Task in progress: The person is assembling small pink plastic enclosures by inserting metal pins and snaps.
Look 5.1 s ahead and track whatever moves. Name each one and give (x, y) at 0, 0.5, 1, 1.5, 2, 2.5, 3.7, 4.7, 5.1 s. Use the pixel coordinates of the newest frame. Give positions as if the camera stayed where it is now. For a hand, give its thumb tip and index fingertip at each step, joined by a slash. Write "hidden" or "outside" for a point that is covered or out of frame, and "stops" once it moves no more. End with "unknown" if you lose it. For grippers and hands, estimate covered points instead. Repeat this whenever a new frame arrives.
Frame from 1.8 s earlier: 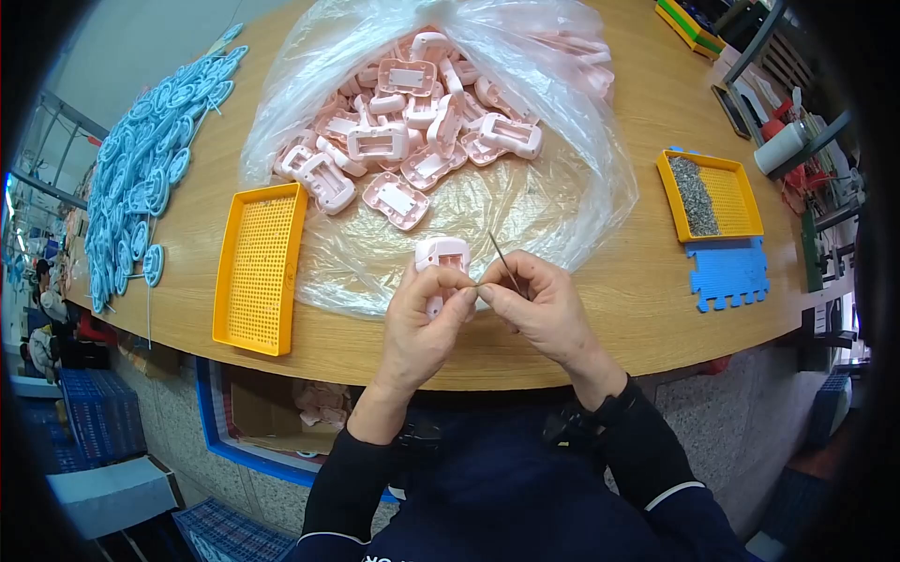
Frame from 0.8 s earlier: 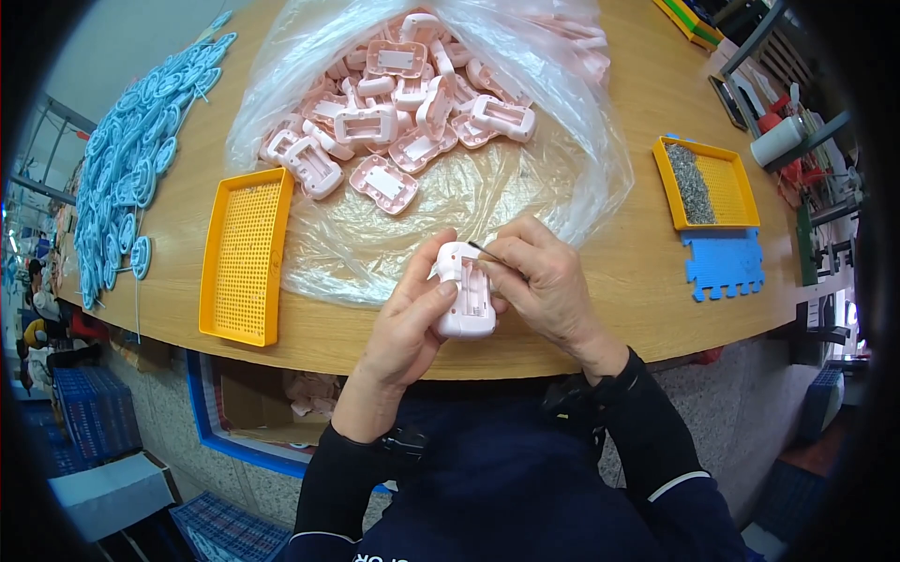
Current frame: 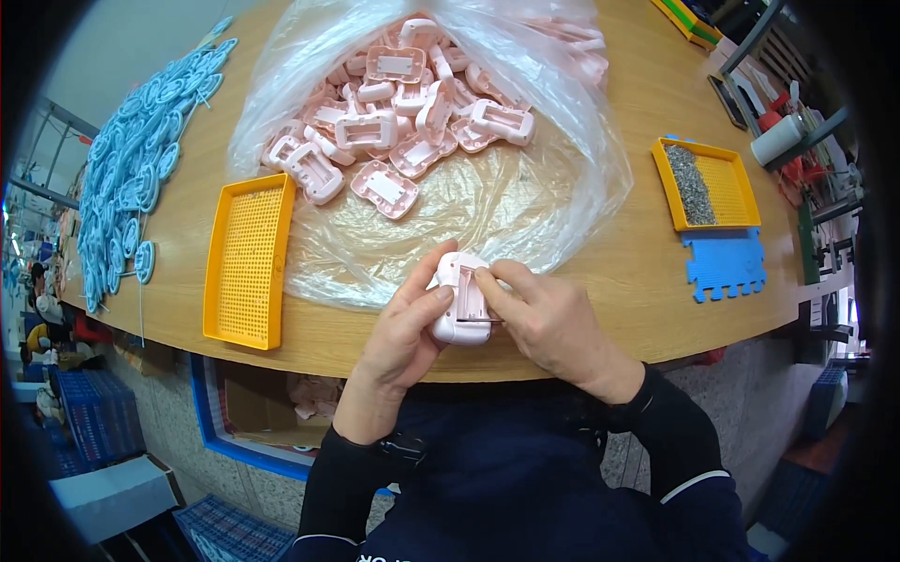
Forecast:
pink plastic enclosure shell: (463, 298) (466, 300) (481, 302) (480, 301) (436, 302) (454, 255) (433, 270) (449, 301) (455, 300)
thin screwdriver with blue handle: (492, 320) (516, 306) (532, 260) (527, 279) (527, 162) (526, 223) (481, 278) (489, 251) (488, 255)
small metal spring contact: hidden hidden hidden hidden hidden (476, 247) (460, 296) (456, 273) (455, 271)
left hand: (449, 288)/(455, 246) (450, 291)/(462, 241) (479, 309)/(460, 237) (480, 310)/(488, 280) (429, 295)/(426, 251) (468, 255)/(472, 236) (449, 304)/(448, 294) (440, 297)/(425, 238) (437, 301)/(429, 246)
right hand: (501, 310)/(489, 273) (506, 306)/(493, 270) (499, 285)/(492, 263) (502, 291)/(499, 256) (531, 171)/(523, 153) (481, 238)/(476, 235) (471, 293)/(468, 287) (472, 274)/(470, 269) (470, 272)/(471, 263)

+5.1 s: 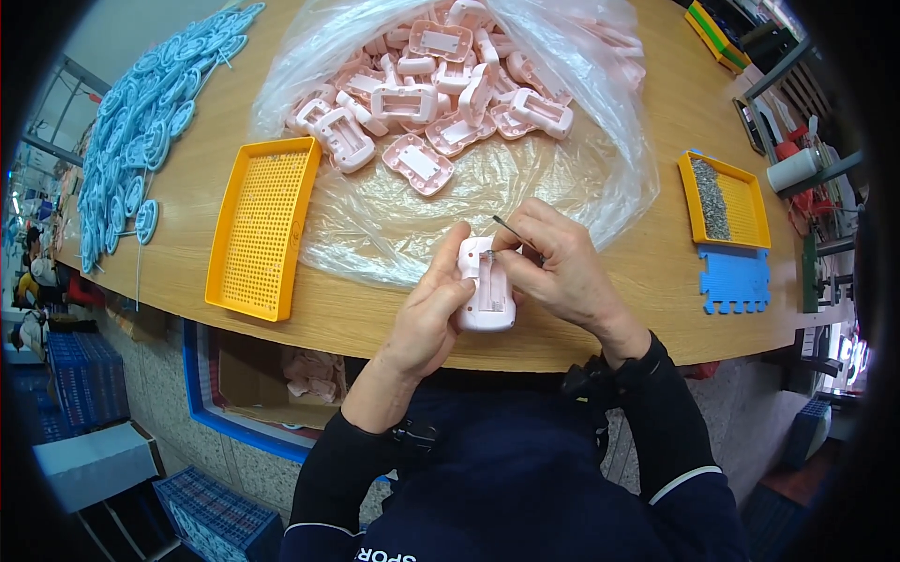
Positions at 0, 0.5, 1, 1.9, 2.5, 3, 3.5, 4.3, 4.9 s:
pink plastic enclosure shell: (485, 284) (489, 285) (485, 285) (511, 257) (521, 294) (350, 395) hidden hidden hidden
pink plastic enclosure shell: (418, 164) (418, 164) (418, 164) (418, 164) (418, 164) (418, 164) (443, 210) (477, 210) (542, 257)
thin screwdriver with blue handle: (526, 242) (514, 263) (515, 287) (546, 279) (567, 274) (501, 229) (453, 198) (588, 217) (588, 217)
left hand: (469, 283)/(460, 227) (472, 278)/(475, 233) (467, 283)/(468, 232) (500, 297)/(505, 238) (513, 299)/(527, 265) (344, 400)/(344, 365) (404, 273)/(401, 230) (476, 183)/(464, 170) (519, 245)/(505, 214)
right hand: (507, 256)/(508, 248) (508, 262)/(502, 252) (513, 283)/(498, 253) (515, 273)/(505, 230) (540, 277)/(532, 246) (437, 223)/(439, 177) (472, 219)/(462, 181) (516, 261)/(523, 211) (564, 261)/(549, 236)

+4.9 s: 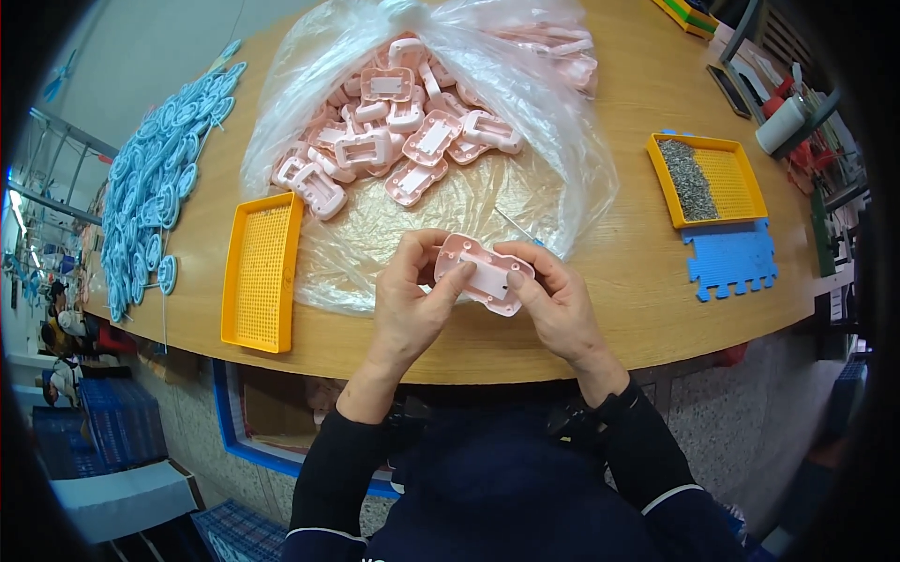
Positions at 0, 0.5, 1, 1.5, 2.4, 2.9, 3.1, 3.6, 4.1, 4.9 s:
pink plastic enclosure shell: (484, 274) (482, 274) (482, 267) (471, 259) (468, 236) (475, 223) (470, 221) (423, 240) (397, 251) (401, 266)
left hand: (466, 265)/(451, 239) (457, 257)/(447, 244) (457, 261)/(458, 241) (446, 244)/(453, 235) (443, 224)/(452, 219) (451, 215)/(457, 202) (451, 211)/(456, 198) (412, 222)/(437, 215) (375, 237)/(413, 226) (398, 256)/(424, 244)
right hand: (511, 274)/(497, 252) (510, 269)/(497, 251) (511, 258)/(497, 244) (501, 252)/(488, 238) (494, 233)/(487, 216) (501, 214)/(489, 204) (498, 211)/(486, 202) (449, 282)/(436, 243) (478, 215)/(475, 208) (420, 245)/(419, 229)

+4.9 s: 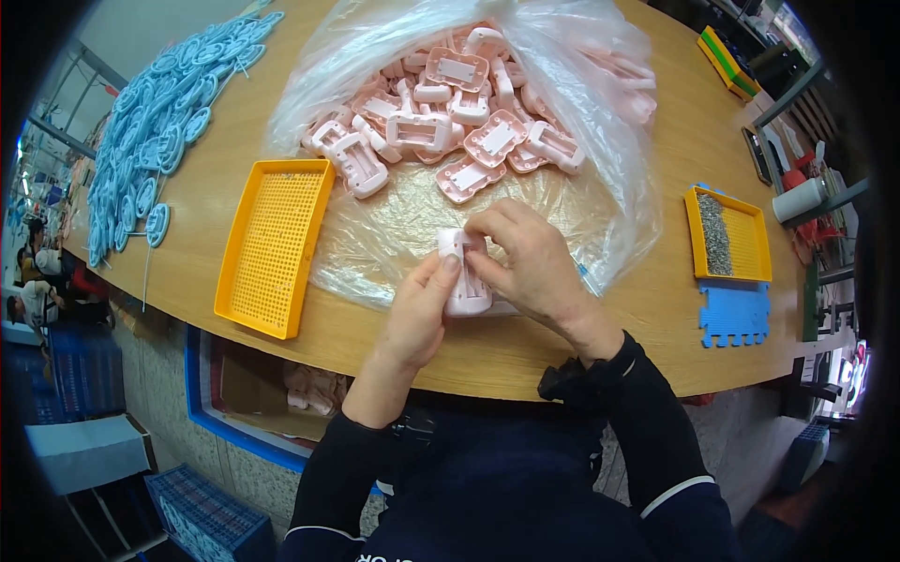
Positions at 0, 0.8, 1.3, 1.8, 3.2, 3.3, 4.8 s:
pink plastic enclosure shell: (464, 271) (490, 276) (495, 275) (490, 276) (468, 251) (468, 253) (485, 302)
left hand: (450, 256)/(476, 248) (479, 257)/(502, 257) (482, 258)/(505, 253) (483, 265)/(495, 244) (459, 251)/(468, 228) (450, 246)/(468, 233) (467, 289)/(488, 276)
right hand: (476, 250)/(479, 233) (509, 248)/(516, 245) (507, 257)/(513, 242) (508, 256)/(513, 246) (533, 259)/(537, 252) (528, 262)/(532, 255) (515, 298)/(515, 286)

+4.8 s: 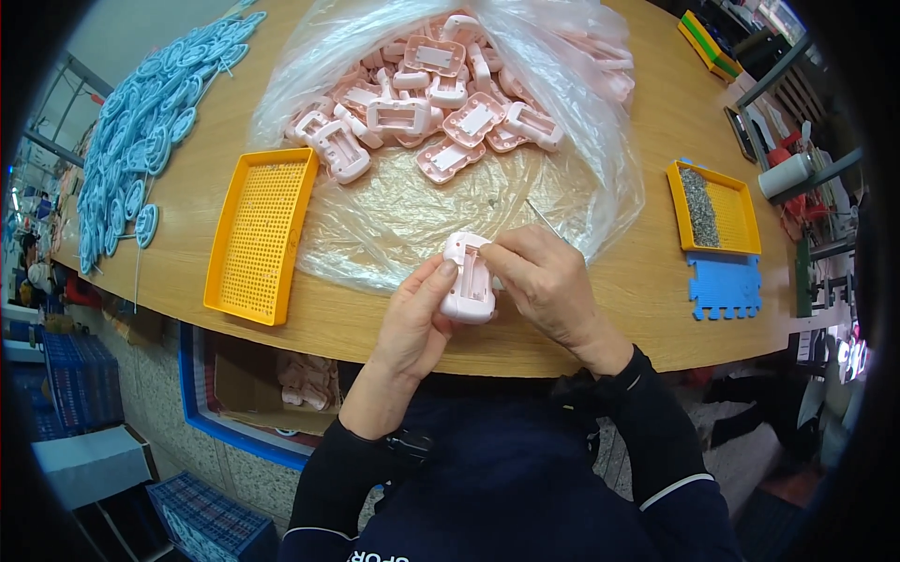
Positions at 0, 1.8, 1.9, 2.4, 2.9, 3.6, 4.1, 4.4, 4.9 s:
pink plastic enclosure shell: (468, 277) (433, 311) (414, 314) (460, 284) (485, 299) (477, 297) (479, 300) stops
small metal spring contact: (492, 204) hidden hidden (481, 254) (480, 259) (478, 267) (483, 270) (486, 271) hidden
left hand: (449, 264)/(470, 251) (422, 311)/(443, 290) (405, 313)/(425, 289) (449, 288)/(464, 254) (478, 303)/(480, 262) (463, 299)/(479, 266) (465, 299)/(486, 269) (469, 300)/(490, 270) (479, 315)/(483, 263)
right hand: (497, 271)/(496, 257) (504, 200)/(497, 186) (496, 201)/(491, 192) (486, 249)/(482, 250) (485, 268)/(490, 268) (493, 271)/(493, 260) (498, 280)/(505, 272) (500, 278)/(505, 268) (499, 274)/(498, 255)

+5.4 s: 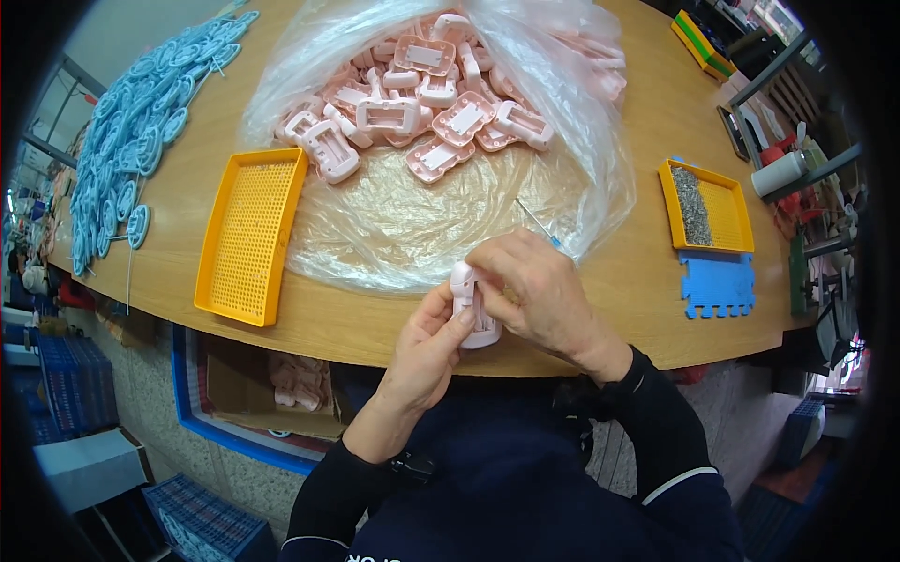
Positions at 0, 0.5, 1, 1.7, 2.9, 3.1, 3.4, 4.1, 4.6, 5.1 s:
pink plastic enclosure shell: (474, 305) (361, 383) hidden hidden hidden hidden hidden hidden hidden hidden
pink plastic enclosure shell: (440, 157) (440, 157) (435, 192) (464, 223) (510, 265) (510, 267) (507, 269) (494, 259) (485, 243) (479, 240)
left hand: (468, 310)/(474, 280) (357, 385)/(365, 361) (364, 354)/(361, 327) (443, 251)/(434, 201) (485, 265)/(476, 240) (481, 269)/(474, 242) (479, 267)/(473, 246) (465, 242)/(464, 232) (453, 231)/(460, 223) (449, 226)/(455, 218)
right hand: (485, 287)/(481, 264) (428, 244)/(419, 224) (448, 198)/(436, 181) (487, 220)/(480, 189) (525, 275)/(519, 249) (523, 277)/(517, 250) (522, 279)/(515, 254) (509, 270)/(503, 243) (498, 255)/(492, 230) (492, 250)/(486, 225)

